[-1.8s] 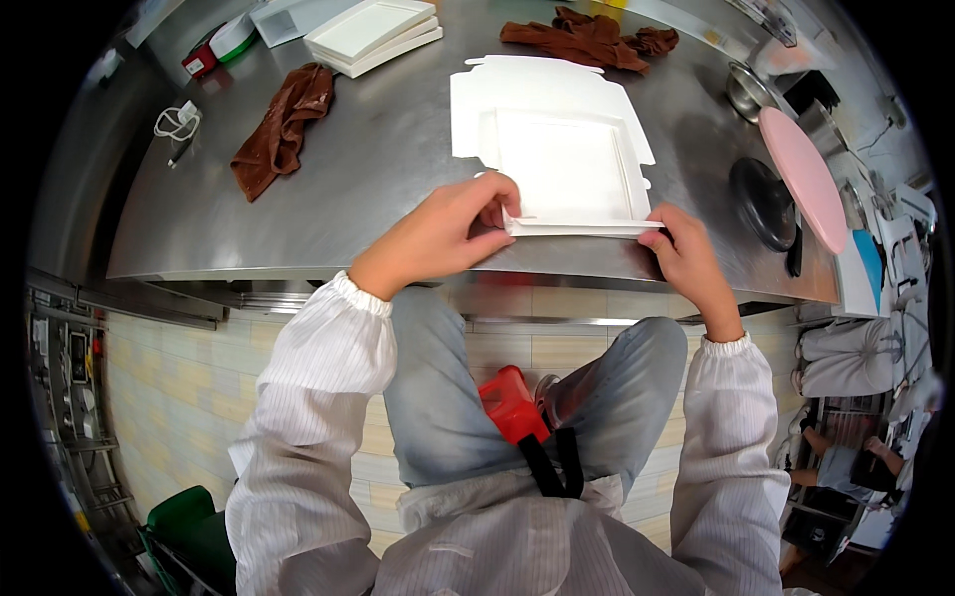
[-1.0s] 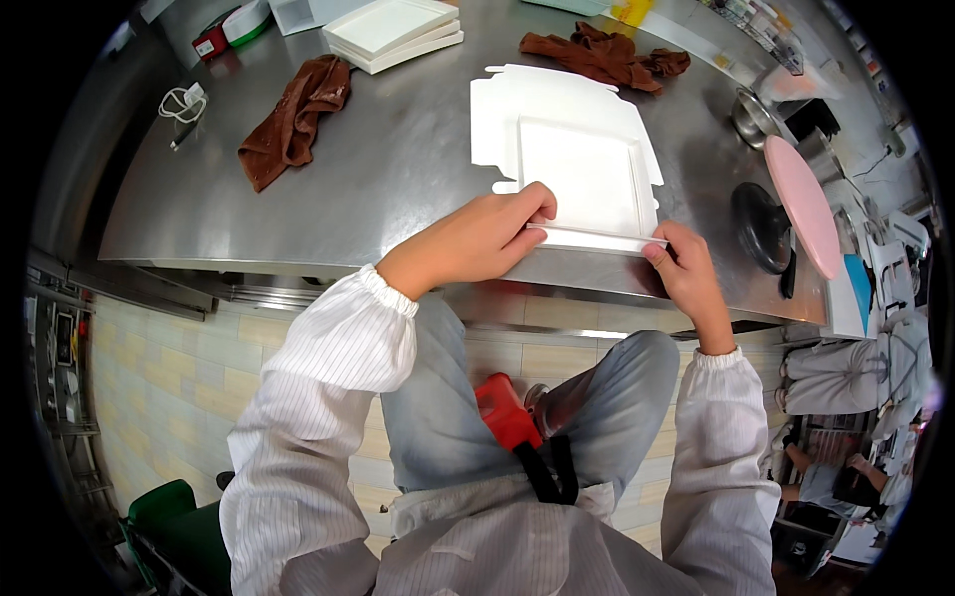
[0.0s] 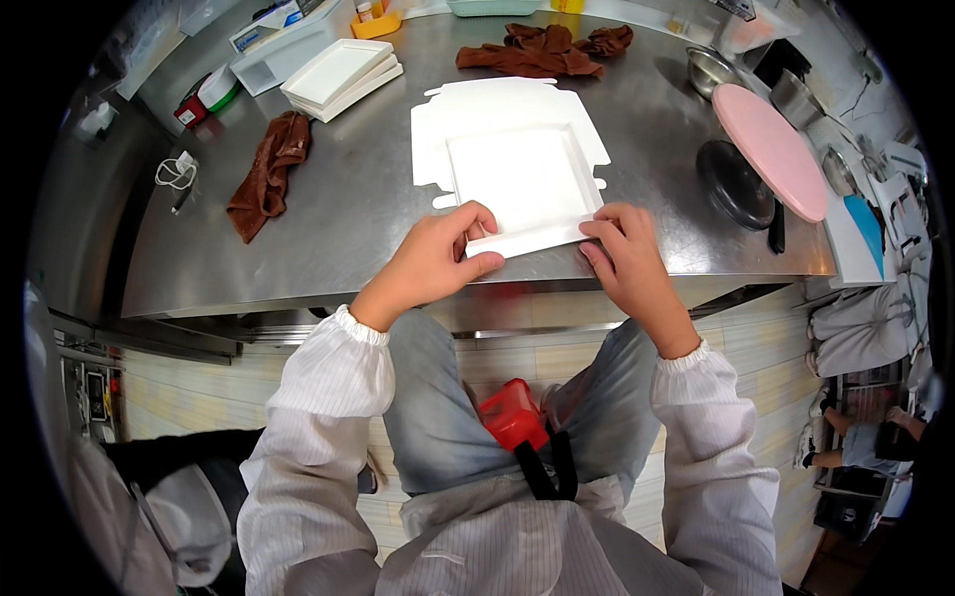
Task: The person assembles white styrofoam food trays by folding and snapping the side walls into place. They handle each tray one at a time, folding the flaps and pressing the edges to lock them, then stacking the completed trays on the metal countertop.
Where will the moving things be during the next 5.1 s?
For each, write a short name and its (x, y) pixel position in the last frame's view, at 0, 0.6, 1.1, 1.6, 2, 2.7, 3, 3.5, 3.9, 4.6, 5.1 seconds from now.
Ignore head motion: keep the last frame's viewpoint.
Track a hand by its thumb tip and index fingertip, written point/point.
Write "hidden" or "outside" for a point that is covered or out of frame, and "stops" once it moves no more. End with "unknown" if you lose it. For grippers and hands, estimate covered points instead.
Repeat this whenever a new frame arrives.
white folded tray: (522, 188) (531, 190) (531, 193) (528, 188) (529, 191) (519, 187) (528, 187) (529, 180) (537, 169) (569, 161) (564, 166)
left hand: (497, 257)/(485, 237) (490, 254)/(479, 239) (486, 266)/(471, 232) (482, 236)/(471, 229) (486, 259)/(478, 247) (482, 243)/(480, 235) (521, 257)/(525, 255) (529, 267)/(527, 264) (503, 234)/(494, 224) (550, 268)/(543, 246) (551, 273)/(541, 241)
right hand: (587, 247)/(592, 222) (585, 258)/(591, 223) (584, 254)/(592, 224) (583, 249)/(594, 235) (587, 247)/(595, 243) (546, 256)/(552, 250) (529, 271)/(543, 255) (540, 291)/(566, 272) (578, 249)/(592, 241) (569, 257)/(562, 248) (582, 251)/(575, 246)

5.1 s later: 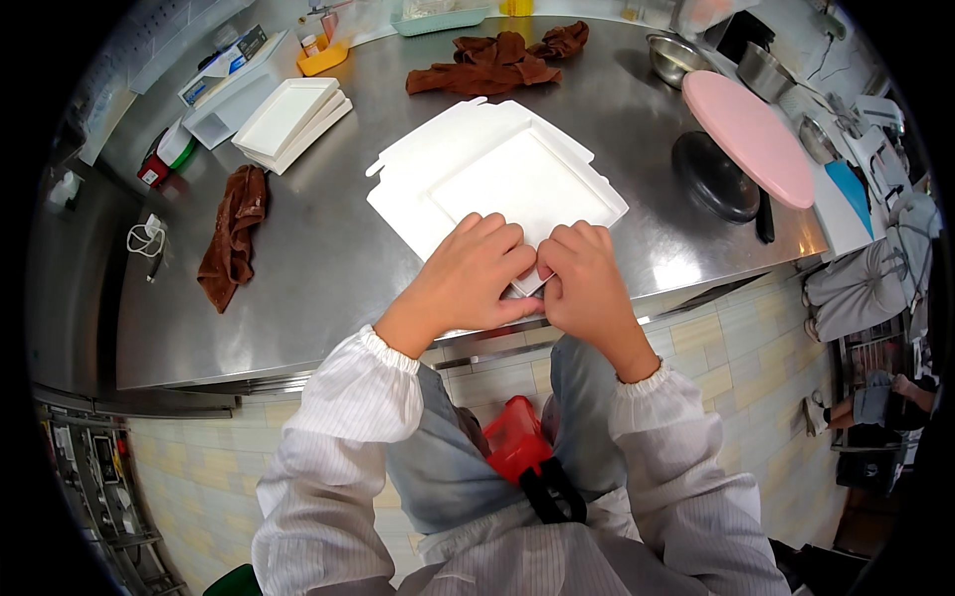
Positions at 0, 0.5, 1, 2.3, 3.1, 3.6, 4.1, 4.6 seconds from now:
white folded tray: (527, 197) (524, 199) (530, 197) (274, 113) stops
white die-cut tray blank: (466, 164) (466, 164) (466, 164) (466, 164) (466, 164) (520, 197) (570, 273) (554, 294)
left hand: (530, 306)/(515, 276) (530, 310)/(511, 285) (534, 301)/(519, 287) (289, 150)/(283, 151) (377, 158)/(364, 123) (427, 176)/(382, 159) (496, 348)/(516, 285) (525, 304)/(512, 297)
right hand: (559, 278)/(551, 276) (557, 279)/(549, 279) (560, 276)/(550, 273) (591, 277)/(588, 256) (580, 279)/(580, 258) (568, 272)/(574, 248) (581, 330)/(584, 300) (590, 304)/(594, 301)

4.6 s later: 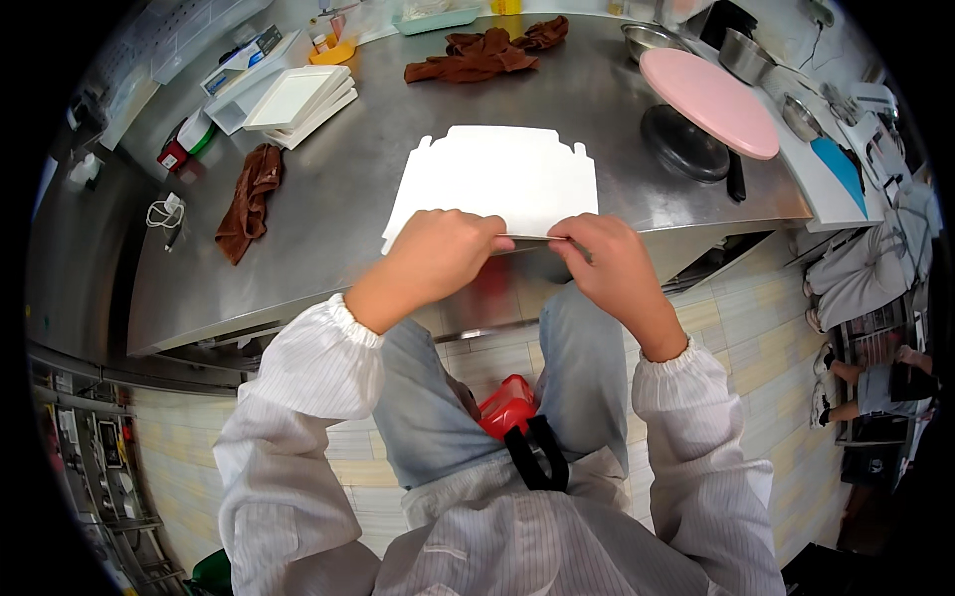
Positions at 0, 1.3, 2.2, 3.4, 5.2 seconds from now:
white die-cut tray blank: (495, 191) (513, 204) (431, 184) (409, 191) (423, 214)
left hand: (500, 244)/(489, 241) (488, 254)/(496, 242) (408, 231)/(434, 204) (429, 234)/(419, 210) (442, 235)/(436, 233)
right hand: (557, 242)/(562, 240) (543, 269)/(542, 245) (555, 213)/(546, 187) (492, 218)/(513, 191) (490, 228)/(501, 217)

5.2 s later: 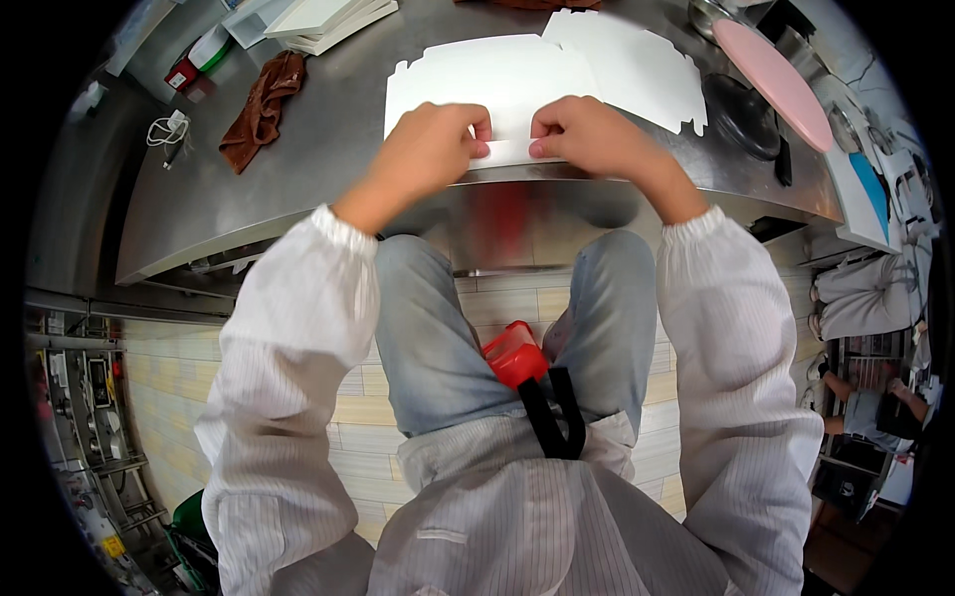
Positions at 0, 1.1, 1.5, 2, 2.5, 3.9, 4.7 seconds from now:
white die-cut tray blank: (495, 101) (500, 74) (501, 71) (500, 81) (485, 106) (508, 116) (474, 111)
left hand: (477, 155)/(469, 152) (442, 138)/(428, 99) (478, 132)/(459, 105) (473, 141)/(469, 122) (489, 169)/(483, 157) (477, 192)/(496, 176) (472, 203)/(480, 183)
right hand: (532, 154)/(544, 145) (544, 132)/(576, 108) (504, 138)/(525, 99) (545, 131)/(553, 112) (535, 158)/(536, 149) (551, 223)/(539, 177) (532, 200)/(524, 151)

